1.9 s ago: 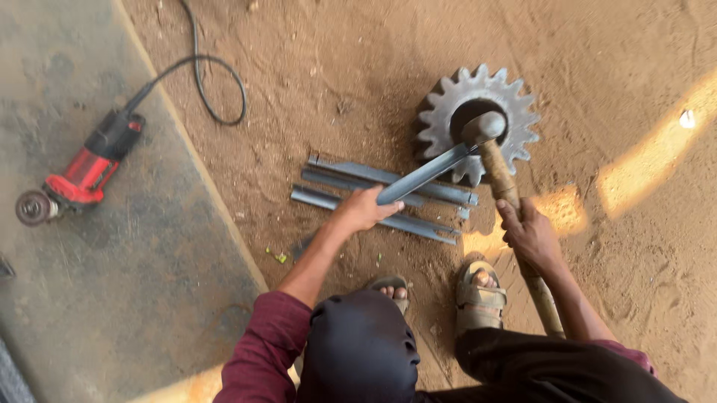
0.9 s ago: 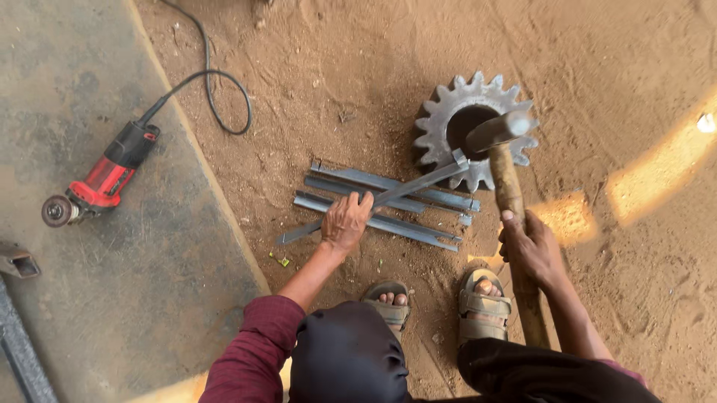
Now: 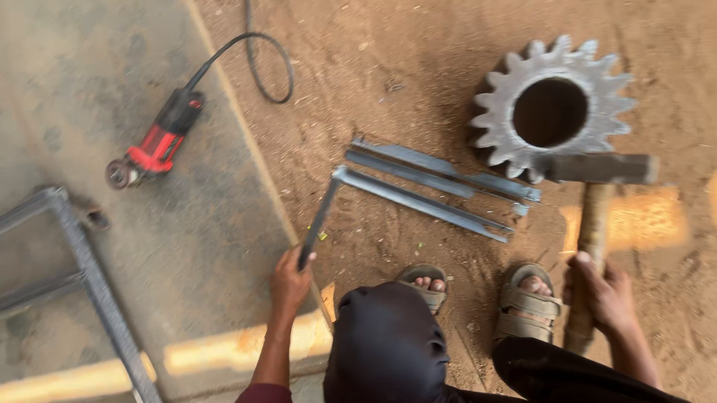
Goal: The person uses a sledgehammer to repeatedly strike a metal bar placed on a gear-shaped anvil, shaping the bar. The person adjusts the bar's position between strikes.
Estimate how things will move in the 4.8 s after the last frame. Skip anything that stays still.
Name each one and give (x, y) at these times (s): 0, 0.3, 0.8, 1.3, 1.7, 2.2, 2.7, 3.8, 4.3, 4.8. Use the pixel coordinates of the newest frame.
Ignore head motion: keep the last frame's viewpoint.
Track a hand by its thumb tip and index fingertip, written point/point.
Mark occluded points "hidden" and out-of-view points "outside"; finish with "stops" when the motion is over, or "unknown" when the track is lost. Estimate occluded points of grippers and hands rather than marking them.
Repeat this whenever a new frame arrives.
sledgehammer with wooden handle: (593, 224) (602, 227) (603, 226) (585, 220) (592, 209) (568, 201) (584, 203) (579, 193) (593, 186) (584, 191)
notched steel angle bar: (316, 229) (262, 246) (398, 157) (426, 156) (416, 160) (428, 167) (432, 185) (437, 184) (443, 187) (447, 194)
left hand: (310, 257)/(301, 245) (260, 268)/(255, 266) (397, 156)/(387, 143) (427, 159)/(415, 150) (410, 163)/(403, 160) (440, 197)/(435, 198) (455, 189)/(419, 190) (455, 193)/(423, 196) (461, 205)/(435, 206) (458, 204)/(443, 215)
right hand: (580, 256)/(571, 262) (601, 258)/(582, 271) (597, 255)/(578, 267) (568, 243)/(598, 247) (575, 238)/(602, 243) (557, 225)/(587, 227) (565, 235)/(598, 236) (562, 225)/(592, 227) (573, 216)/(601, 225) (568, 227)/(596, 232)

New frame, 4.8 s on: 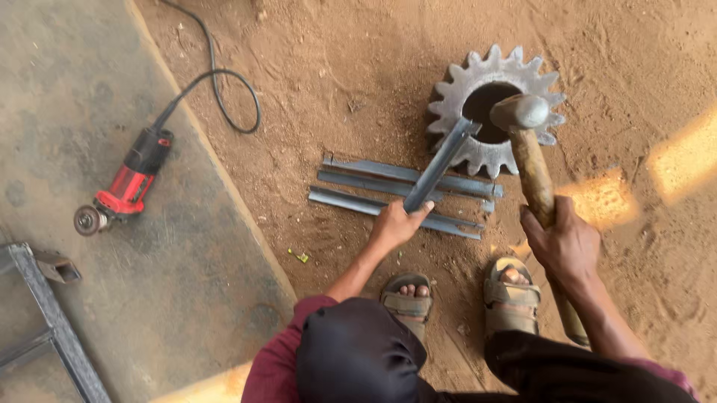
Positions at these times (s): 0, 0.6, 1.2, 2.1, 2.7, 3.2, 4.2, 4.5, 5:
sledgehammer with wooden handle: (534, 179) (542, 177) (525, 187) (590, 191) (519, 204) (518, 206) (554, 203) (552, 192) (539, 189)
notched steel angle bar: (414, 199) (409, 199) (409, 201) (409, 226) (387, 209) (389, 210) (400, 195) (406, 194) (406, 198)
left hand: (425, 208)/(414, 220) (418, 199)/(403, 206) (417, 207)/(407, 207) (418, 227)/(401, 251) (403, 207)/(385, 222) (403, 208)/(378, 228) (412, 200)/(392, 180) (417, 201)/(398, 181) (410, 195)/(416, 204)
right hand: (526, 214)/(552, 215) (528, 209)/(556, 206) (517, 217)/(538, 221) (564, 234)/(586, 235) (522, 243)/(549, 246) (517, 241)/(543, 238) (550, 230)/(557, 242) (548, 219)/(556, 224) (534, 214)/(545, 226)

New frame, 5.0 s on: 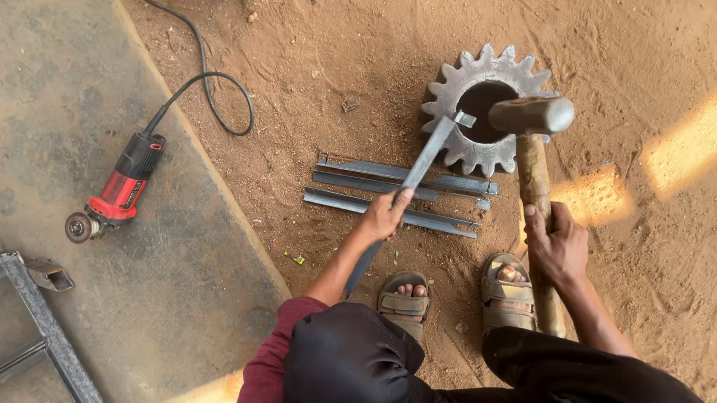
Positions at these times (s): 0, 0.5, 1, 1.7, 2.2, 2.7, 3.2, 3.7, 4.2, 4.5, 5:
sledgehammer with wooden handle: (534, 185) (537, 189) (548, 189) (555, 206) (552, 206) (557, 199) (517, 175) (557, 201) (550, 204) (549, 201) (588, 193)
notched steel angle bar: (402, 196) (353, 206) (187, 306) stops
notched steel angle bar: (404, 174) (404, 174) (404, 174) (404, 182) (396, 222) (415, 194) (409, 197) (281, 225) (384, 173) (400, 187) (404, 198)
left hand: (406, 193)/(412, 202) (357, 214)/(355, 210) (276, 251)/(261, 235) (396, 173)/(395, 172) (392, 235)/(390, 237) (418, 191)/(397, 213) (417, 194)/(391, 212) (284, 235)/(283, 242) (379, 175)/(392, 179) (398, 204)/(375, 188) (410, 209)/(395, 205)
right hand: (530, 209)/(542, 221) (536, 208)/(525, 217) (547, 205)/(535, 220) (555, 219)/(543, 234) (552, 221)/(537, 235) (554, 226)/(557, 234) (507, 189)/(533, 188) (542, 223)/(559, 232) (535, 226)/(544, 234) (535, 224)/(544, 232) (576, 225)/(579, 221)

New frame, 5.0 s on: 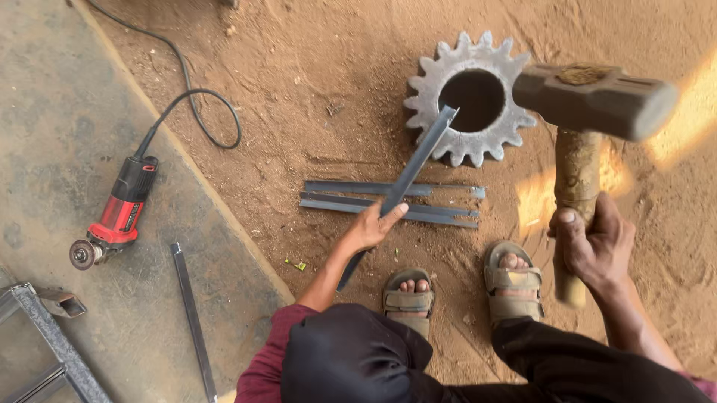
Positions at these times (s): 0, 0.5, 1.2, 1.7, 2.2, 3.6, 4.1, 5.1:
sledgehammer with wooden handle: (577, 174) (562, 171) (555, 180) (539, 180) (542, 184) (520, 164) (535, 182) (513, 167)
notched steel angle bar: (394, 196) (395, 209) (403, 211) (410, 208) (407, 211) (410, 219) stops
left hand: (402, 206)/(390, 203) (405, 217)/(386, 220) (417, 220)/(393, 219) (417, 219)/(412, 225) (414, 214)/(417, 228) (403, 223)/(416, 242) (407, 229)/(406, 231) (407, 230)/(404, 226)
right hand: (566, 208)/(571, 202) (549, 195)/(562, 207) (538, 207)/(561, 213) (528, 206)/(549, 213) (534, 208)/(553, 218) (516, 188)/(535, 199) (526, 205)/(545, 215) (512, 192)/(530, 193)

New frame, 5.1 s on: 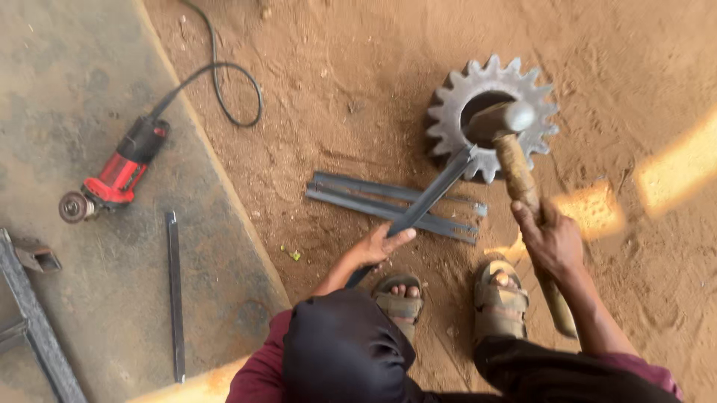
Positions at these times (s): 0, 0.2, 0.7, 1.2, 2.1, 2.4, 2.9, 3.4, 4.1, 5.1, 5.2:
sledgehammer with wooden handle: (521, 185) (515, 192) (514, 181) (526, 214) (529, 220) (535, 200) (598, 198) (513, 193) (509, 182) (545, 198) (550, 200)
notched steel angle bar: (408, 221) (404, 219) (403, 222) (399, 222) (415, 227) (409, 217) (400, 206) (397, 201) (396, 196) (291, 251) (268, 266)
left hand: (410, 231)/(404, 229) (408, 236)/(406, 235) (409, 235)/(401, 236) (401, 232)/(384, 230) (412, 240)/(410, 255) (404, 217)/(398, 233) (386, 213)/(381, 239) (386, 204)/(379, 231) (384, 197)/(375, 223) (283, 263)/(275, 268) (266, 277)/(262, 284)
right hand: (518, 208)/(533, 212) (511, 218)/(536, 227) (514, 206)/(525, 207) (532, 248)/(552, 258) (531, 246)/(546, 253) (535, 221)/(536, 240) (567, 230)/(566, 226) (511, 211)/(529, 210) (508, 201)/(528, 208) (565, 216)/(540, 243) (565, 212)/(541, 241)

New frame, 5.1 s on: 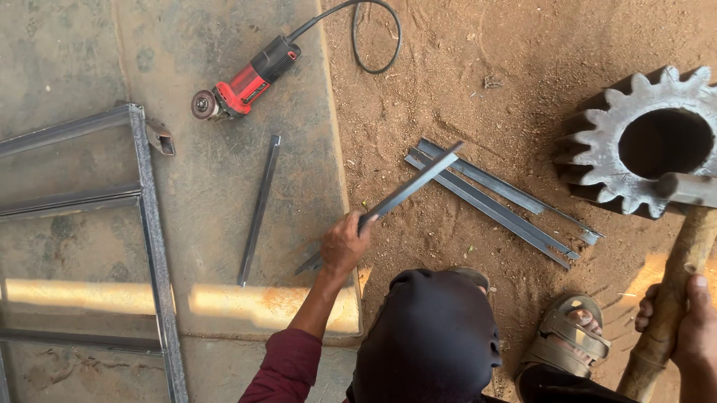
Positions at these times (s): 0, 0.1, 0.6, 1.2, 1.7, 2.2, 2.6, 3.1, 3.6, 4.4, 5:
sledgehammer with wooden handle: (686, 255) (690, 259) (685, 264) (684, 266) (676, 266) outside outside (701, 230) outside (690, 222) (695, 223)
notched steel angle bar: (379, 209) (351, 216) (273, 227) stops
notched steel angle bar: (487, 208) (487, 208) (487, 208) (476, 235) (541, 209) (537, 201) (533, 201) stops
left hand: (369, 218)/(360, 220) (349, 225)/(341, 230) (480, 228)/(487, 204) (487, 242)/(467, 234) (548, 204)/(536, 208) (539, 204)/(510, 216) (544, 195)/(512, 204) (539, 200)/(502, 215) (539, 203)/(506, 216) (537, 200)/(505, 205) (527, 205)/(496, 219)
right hand: (705, 284)/(652, 300) (705, 279)/(654, 298) (698, 278)/(648, 293) (704, 276)/(653, 291) (694, 277)/(634, 289) (714, 286)/(708, 285) outside/(712, 280) (686, 260)/(688, 280) outside/(710, 286) (680, 239)/(681, 266) (687, 250)/(670, 268)

